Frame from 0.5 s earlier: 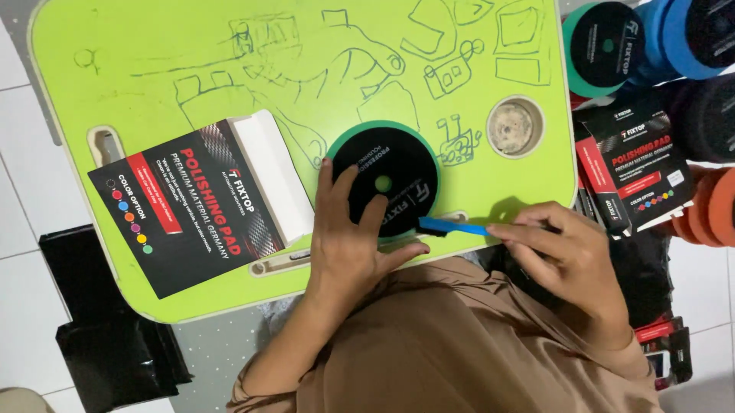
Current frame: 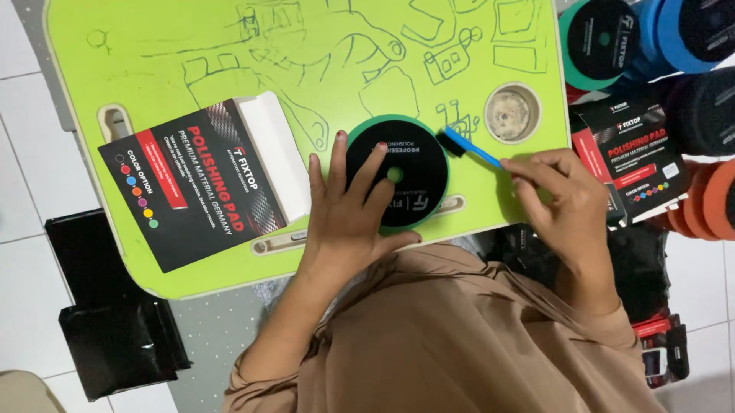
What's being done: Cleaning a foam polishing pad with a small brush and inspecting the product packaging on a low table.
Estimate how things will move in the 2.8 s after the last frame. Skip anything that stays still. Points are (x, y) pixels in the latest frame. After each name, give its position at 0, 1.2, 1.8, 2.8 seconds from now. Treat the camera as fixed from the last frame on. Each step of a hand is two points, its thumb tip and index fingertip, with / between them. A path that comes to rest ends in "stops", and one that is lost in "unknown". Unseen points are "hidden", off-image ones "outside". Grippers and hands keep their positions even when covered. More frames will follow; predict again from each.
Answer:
small blue brush: (473, 149) (469, 232) (500, 155) (478, 202)
right hand: (521, 184)/(510, 163) (516, 252)/(504, 235) (542, 190)/(535, 168) (522, 221)/(511, 207)

